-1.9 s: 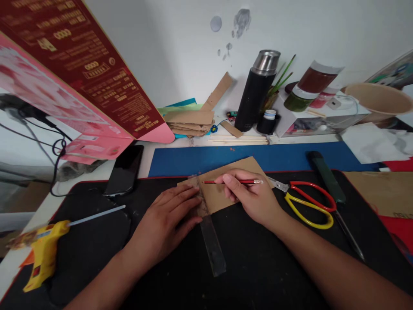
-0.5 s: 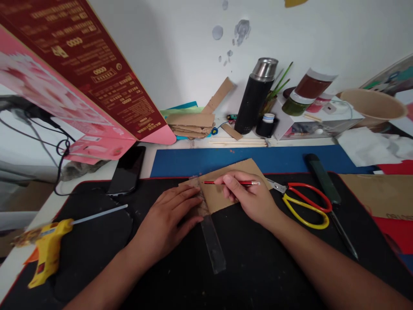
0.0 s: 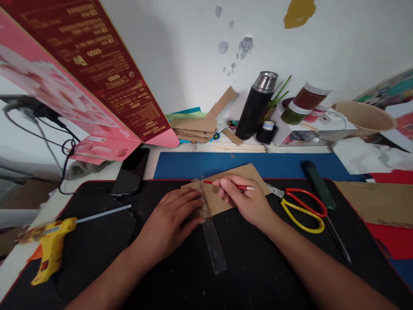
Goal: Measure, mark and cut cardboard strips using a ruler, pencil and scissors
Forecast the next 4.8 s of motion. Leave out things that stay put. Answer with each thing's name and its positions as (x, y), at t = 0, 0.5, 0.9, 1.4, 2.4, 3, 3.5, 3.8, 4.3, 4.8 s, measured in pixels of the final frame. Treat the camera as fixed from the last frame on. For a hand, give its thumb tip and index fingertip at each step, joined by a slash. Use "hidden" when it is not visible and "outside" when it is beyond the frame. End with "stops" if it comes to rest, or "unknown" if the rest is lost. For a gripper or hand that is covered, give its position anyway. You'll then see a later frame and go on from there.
red pencil: (229, 185) (225, 186) (224, 189) (230, 199) (239, 221) (236, 192) (229, 194) (229, 194) (228, 196) (236, 207)
right hand: (221, 179)/(213, 186) (217, 181)/(210, 187) (215, 184)/(210, 195) (220, 191)/(222, 210) (220, 211)/(228, 236) (228, 182)/(219, 194) (221, 188)/(214, 196) (220, 188)/(216, 200) (219, 190)/(215, 205) (222, 195)/(222, 215)

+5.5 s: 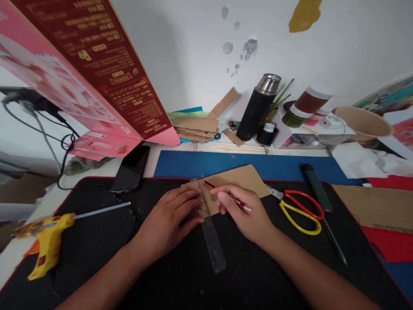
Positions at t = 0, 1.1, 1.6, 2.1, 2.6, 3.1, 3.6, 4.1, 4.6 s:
red pencil: (228, 195) (247, 181) (242, 184) (238, 182) (225, 204) (222, 197) (222, 197) (214, 186) (229, 183)
clear plastic ruler: (208, 226) (203, 232) (192, 237) (189, 238) (193, 214) (196, 213) (196, 214) (195, 214) (198, 209)
rectangular brown cardboard piece: (226, 189) (227, 194) (229, 197) (229, 203) (227, 240) (229, 238) (228, 238) (227, 239) (215, 247)
left hand: (201, 217)/(205, 203) (194, 222)/(203, 209) (182, 217)/(200, 214) (181, 213)/(198, 213) (179, 198)/(188, 192) (226, 281)/(238, 243) (234, 280)/(237, 253) (232, 277)/(234, 255) (213, 224)/(223, 217)
right hand: (219, 191)/(211, 195) (242, 171)/(230, 177) (233, 181)/(225, 179) (231, 184)/(224, 180) (218, 204)/(210, 204) (215, 206)/(205, 196) (216, 205)/(206, 198) (206, 197)/(199, 184) (224, 188)/(217, 183)

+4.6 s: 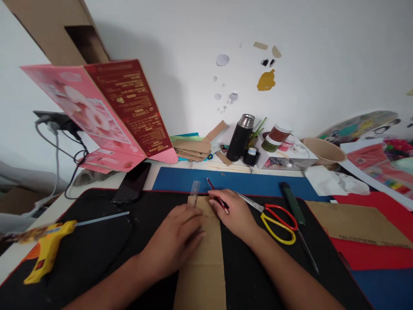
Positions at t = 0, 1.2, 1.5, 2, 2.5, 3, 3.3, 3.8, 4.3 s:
red pencil: (217, 195) (222, 196) (222, 196) (226, 192) stops
clear plastic ruler: (190, 215) (189, 216) (189, 217) (192, 215) (192, 214) (194, 214) (195, 214) (206, 223) (211, 235)
left hand: (202, 230)/(210, 223) (205, 212)/(206, 198) (205, 212)/(206, 197) (191, 244)/(199, 203) (199, 255)/(200, 222) (201, 237)/(204, 220) (198, 230)/(204, 218) (202, 247)/(213, 235) (208, 263)/(217, 258)
right hand: (213, 200)/(207, 195) (217, 195)/(211, 194) (217, 195)/(211, 194) (222, 192)/(215, 190) (220, 192)/(214, 191) stops

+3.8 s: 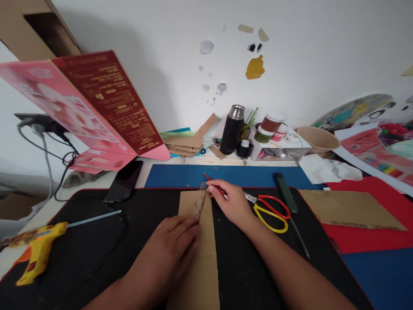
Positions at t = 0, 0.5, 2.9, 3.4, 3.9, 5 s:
clear plastic ruler: (196, 218) (202, 229) (198, 215) stops
left hand: (193, 241)/(204, 229) (199, 256)/(208, 251) unknown
right hand: (210, 186)/(205, 184) (209, 187)/(204, 186) (207, 192)/(200, 191) stops

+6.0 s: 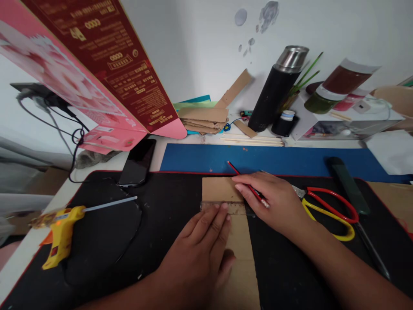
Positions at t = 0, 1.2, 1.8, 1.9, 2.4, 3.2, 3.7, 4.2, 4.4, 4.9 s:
red pencil: (248, 184) (247, 184) (247, 184) (247, 184) (247, 184) (246, 184) (246, 182) (270, 189) (260, 193) (246, 204)
right hand: (240, 185)/(231, 183) (238, 185)/(229, 184) (239, 185)/(231, 183) (238, 185)/(231, 183) (237, 185)/(230, 183) (238, 185)/(230, 182) (237, 184)/(230, 182) (262, 175)/(246, 190) (256, 174)/(240, 196) (232, 191)/(227, 209)

